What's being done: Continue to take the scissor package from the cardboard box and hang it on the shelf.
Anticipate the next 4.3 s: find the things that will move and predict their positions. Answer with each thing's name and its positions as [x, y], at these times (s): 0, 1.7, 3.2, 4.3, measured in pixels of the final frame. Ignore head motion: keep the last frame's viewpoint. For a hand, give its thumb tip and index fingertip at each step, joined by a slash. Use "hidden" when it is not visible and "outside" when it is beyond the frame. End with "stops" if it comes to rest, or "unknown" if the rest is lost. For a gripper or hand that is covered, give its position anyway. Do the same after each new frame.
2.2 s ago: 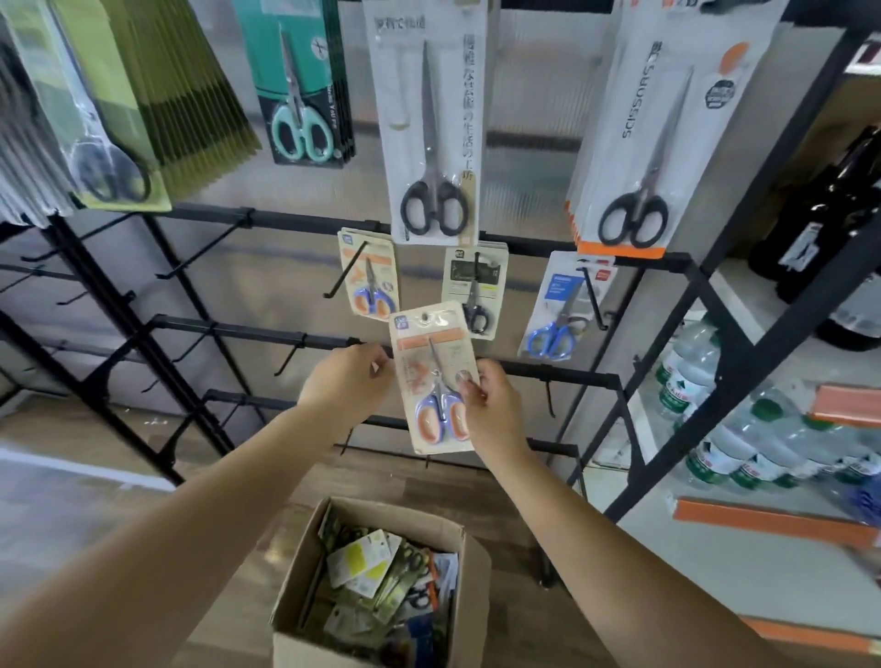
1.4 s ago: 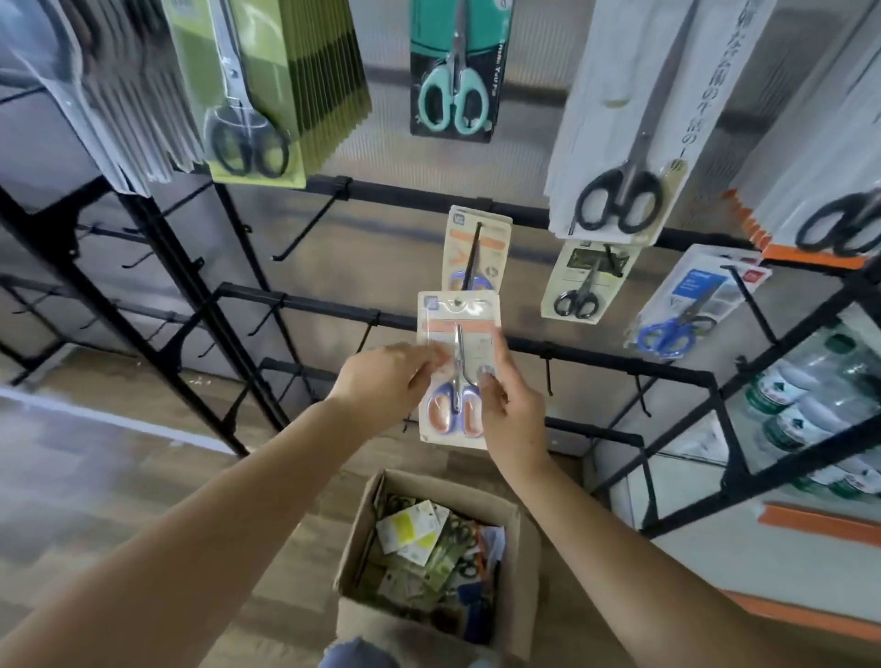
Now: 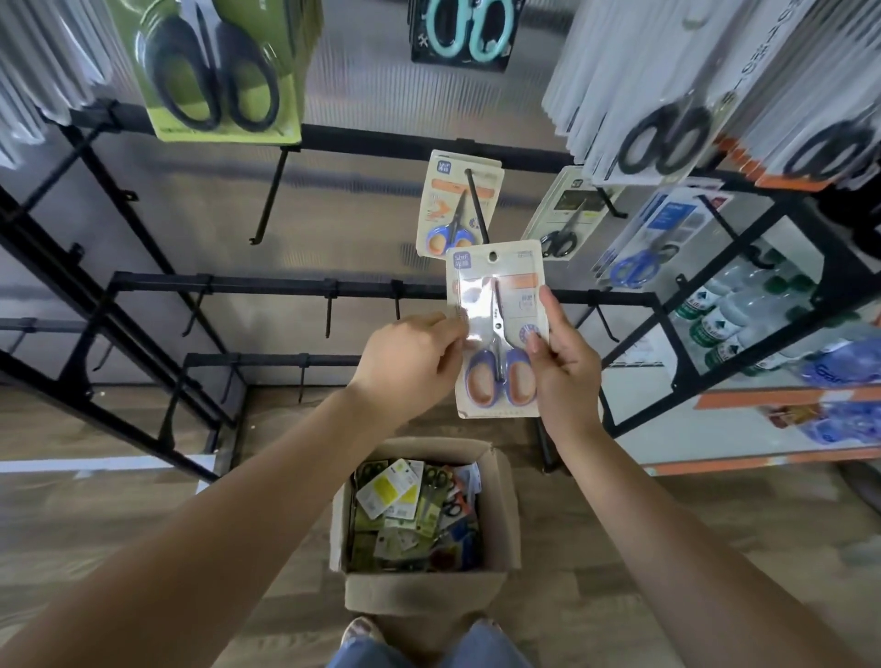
green pack of large black scissors: hidden [430, 503] [386, 522] [394, 491]
pale pack of teal scissors: hidden [411, 498] [424, 480] [473, 444]
beige pack of blue-orange scissors: hidden [397, 494] [400, 488] [441, 484]
left hand: [455, 334]/[460, 336] [385, 509]/[381, 503] [389, 497]/[371, 479] [413, 510]/[402, 489]
right hand: [528, 341]/[550, 287] [455, 500]/[456, 500] [402, 496]/[405, 488] [451, 524]/[435, 495]

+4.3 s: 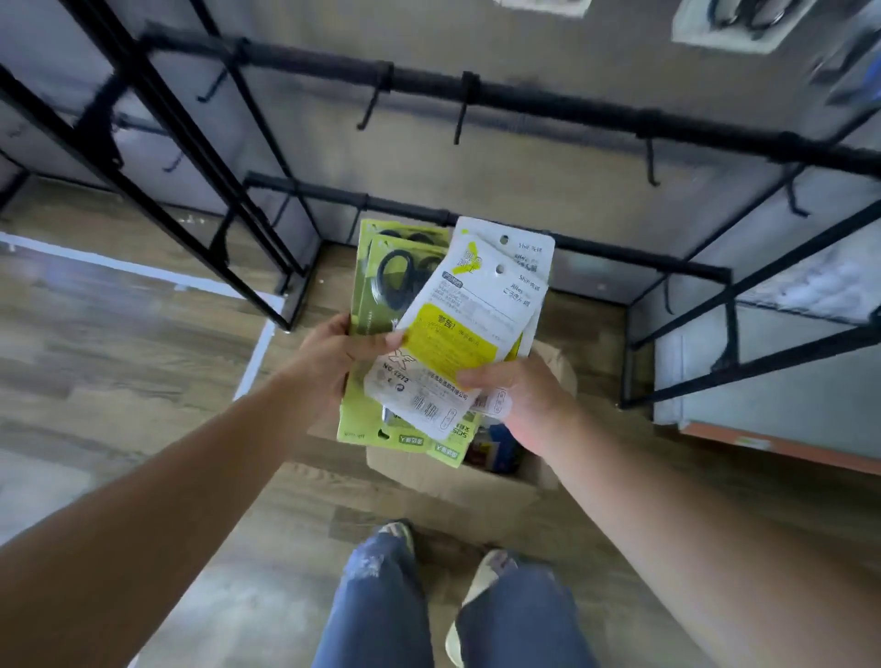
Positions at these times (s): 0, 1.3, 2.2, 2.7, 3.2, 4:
beige pack of blue-orange scissors: [454, 337] outside hidden hidden hidden hidden
right hand: [452, 388]/[447, 352] outside unknown

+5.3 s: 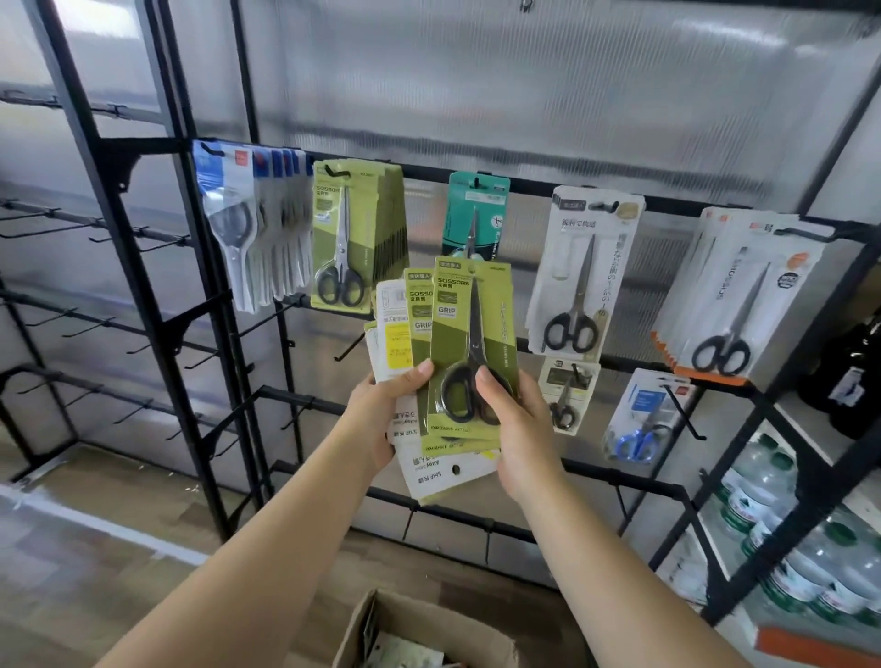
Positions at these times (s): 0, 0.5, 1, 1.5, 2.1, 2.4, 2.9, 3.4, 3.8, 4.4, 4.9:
green pack of large black scissors: [471, 351] [378, 291] [360, 256] [361, 248] [359, 237] stops
green pack of black scissors: hidden [244, 288] [150, 233] [101, 234] [84, 225] [78, 245] [228, 377] [201, 356] [207, 347] [229, 348] [226, 345]
pale pack of teal scissors: hidden hidden hidden [214, 365] [228, 374] [208, 380] [207, 428] [232, 449] [239, 444] [250, 440] [252, 441]
beige pack of blue-orange scissors: [402, 372] [259, 322] [207, 272] [190, 280] [218, 284] [218, 297] [217, 359] [248, 382] [258, 375] [269, 375] [269, 377]
left hand: [433, 372]/[432, 364] [287, 322]/[285, 309] [225, 279]/[234, 270] [206, 285]/[224, 277] [221, 285]/[250, 281] [212, 295]/[228, 287] [218, 356]/[214, 350] [247, 378]/[251, 376] [254, 375]/[261, 373] [262, 376]/[273, 376] [264, 379]/[275, 378]
right hand: [474, 372]/[472, 357] [368, 319]/[365, 309] [333, 270]/[344, 250] [326, 281]/[352, 260] [258, 288]/[261, 294] [289, 324]/[280, 323] [362, 438]/[365, 432] [341, 430]/[339, 427] [340, 432]/[335, 429] [350, 448]/[341, 436] [347, 432]/[342, 428]

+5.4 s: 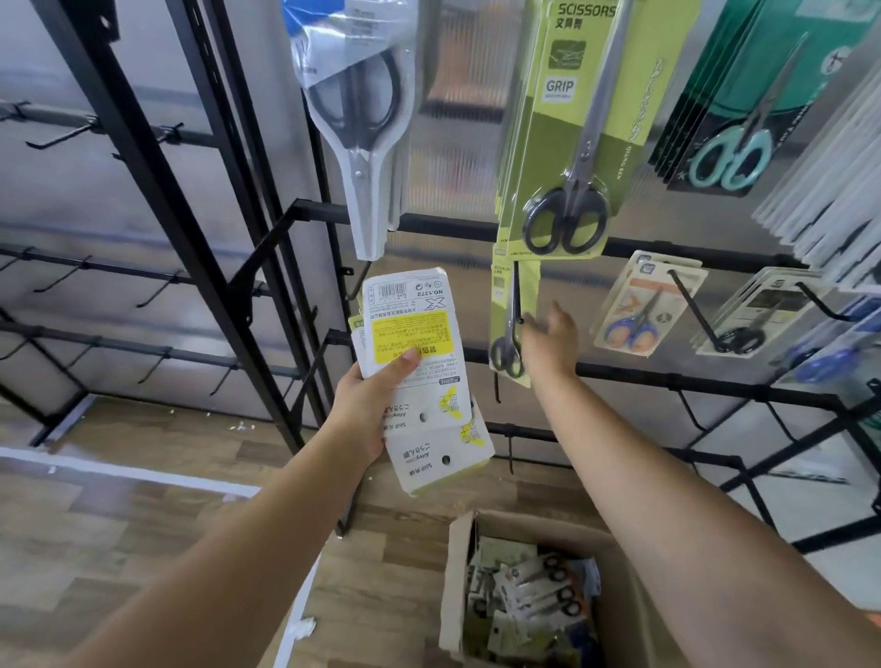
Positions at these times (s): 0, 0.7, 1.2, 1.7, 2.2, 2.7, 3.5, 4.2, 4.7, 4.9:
green pack of black scissors: [513, 317] [518, 268] stops
pale pack of teal scissors: [438, 448] [412, 468] [339, 550] [383, 494] [307, 570] [287, 425] [406, 429] [685, 477] outside outside
beige pack of blue-orange scissors: [416, 351] [476, 356] [425, 391] [470, 372] [414, 410] [386, 385] [387, 426] [528, 434] [681, 425] [686, 412]
green pack of black scissors: hidden [385, 309] [346, 305] [352, 369] [337, 385] [346, 396] [360, 394] [503, 329] [638, 323] [641, 314]
green pack of black scissors: hidden hidden hidden [403, 474] [351, 490] [346, 498] [400, 507] [484, 511] [627, 515] [635, 502]
left hand: [416, 358]/[412, 352] [416, 367]/[414, 358] [344, 345]/[386, 351] [364, 363]/[376, 363] [338, 397]/[355, 395] [338, 376]/[355, 387] [392, 422]/[404, 363] [518, 455]/[507, 404] [644, 442]/[648, 405] [656, 434]/[644, 394]
right hand: [528, 315]/[548, 298] [502, 393]/[505, 389] [445, 450]/[451, 416] [465, 443]/[455, 401] [440, 464]/[419, 418] [452, 325]/[427, 309] [456, 312]/[455, 277] [616, 450]/[610, 432] [740, 448]/[732, 441] [739, 441]/[738, 435]

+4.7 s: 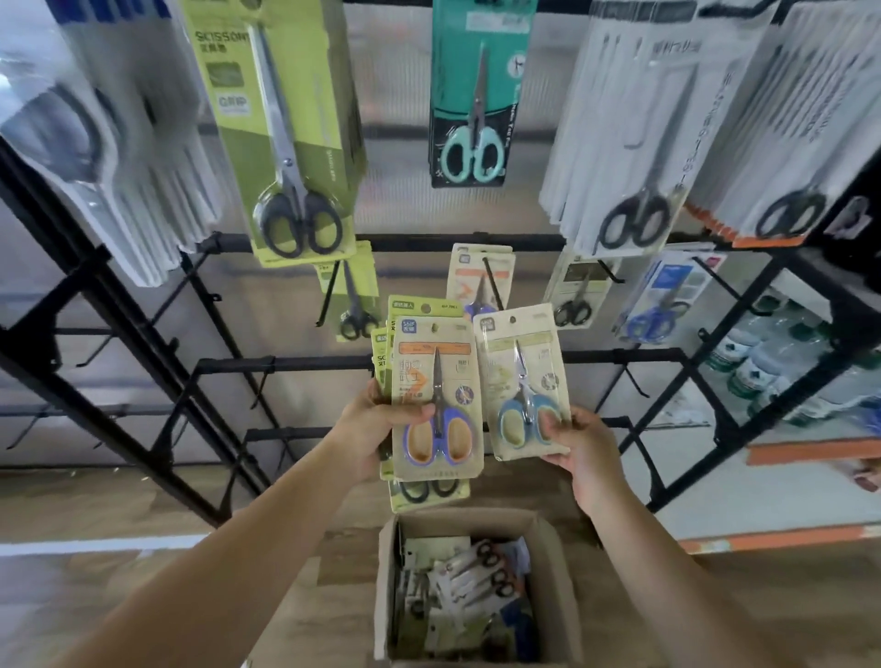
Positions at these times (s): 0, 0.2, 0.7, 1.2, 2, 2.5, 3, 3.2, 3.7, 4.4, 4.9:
pale pack of teal scissors: [523, 383] [550, 370] [540, 336] [511, 273] [511, 273] [511, 273] [511, 273] [511, 273] hidden hidden hidden
beige pack of blue-orange scissors: [436, 398] [440, 387] [426, 375] [423, 368] [515, 385] [512, 388] [495, 320] [492, 312] [483, 295] stops
green pack of black scissors: [417, 311] [430, 302] [415, 293] [395, 297] [404, 373] [397, 370] [401, 354] [393, 365] [406, 404] [333, 405] [349, 323]
green pack of black scissors: [420, 489] [439, 474] [438, 458] [439, 450] [416, 450] [419, 447] [421, 440] [413, 453] [361, 396] [239, 465] [229, 441]
left hand: [432, 418]/[440, 384] [445, 410]/[444, 375] [436, 397]/[430, 360] [427, 379]/[413, 353] [395, 375]/[390, 362] [387, 369]/[384, 356] [392, 355]/[386, 341] [386, 368]/[383, 350] [400, 409]/[388, 383] [231, 452]/[233, 432] [221, 423]/[223, 406]
right hand: [537, 410]/[537, 404] [538, 403]/[540, 398] [512, 377]/[514, 375] [482, 346]/[479, 358] [528, 415]/[533, 402] [519, 420]/[526, 405] [506, 342]/[505, 342] [505, 334]/[506, 340] [436, 404]/[428, 423] [365, 404]/[371, 404] [379, 311]/[378, 313]

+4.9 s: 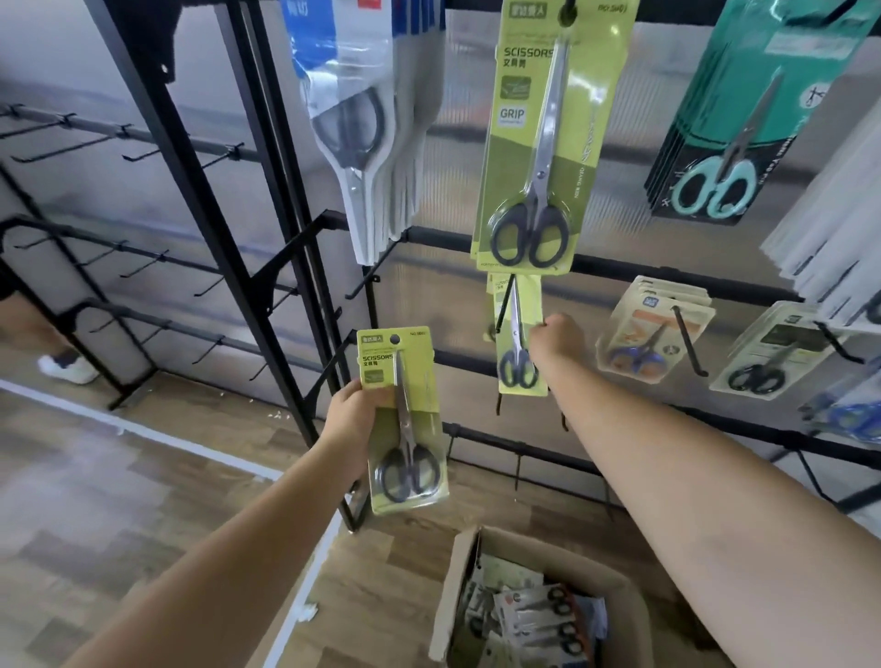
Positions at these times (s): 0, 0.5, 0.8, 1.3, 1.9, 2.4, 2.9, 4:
green pack of black scissors: [519, 335] [511, 293] [511, 293] [511, 293] hidden hidden hidden hidden
green pack of black scissors: [402, 420] [480, 407] [483, 403] [482, 397] [499, 305] [517, 330] hidden hidden
bunch of white-orange scissor packs: [542, 623] [542, 623] [542, 623] [542, 623] [542, 623] [542, 623] [542, 623] [537, 647]
left hand: [388, 399]/[394, 384] [467, 376]/[472, 378] [473, 368]/[478, 373] [472, 365]/[477, 368] [487, 336]/[469, 332] [549, 449]/[544, 426] [534, 604]/[532, 595] [529, 661]/[528, 623]
right hand: [544, 328]/[540, 330] [582, 409]/[573, 417] [598, 425]/[586, 431] [563, 414]/[558, 396] [578, 421]/[569, 400] [665, 515]/[655, 495] [676, 659]/[667, 654] [576, 620]/[582, 608]

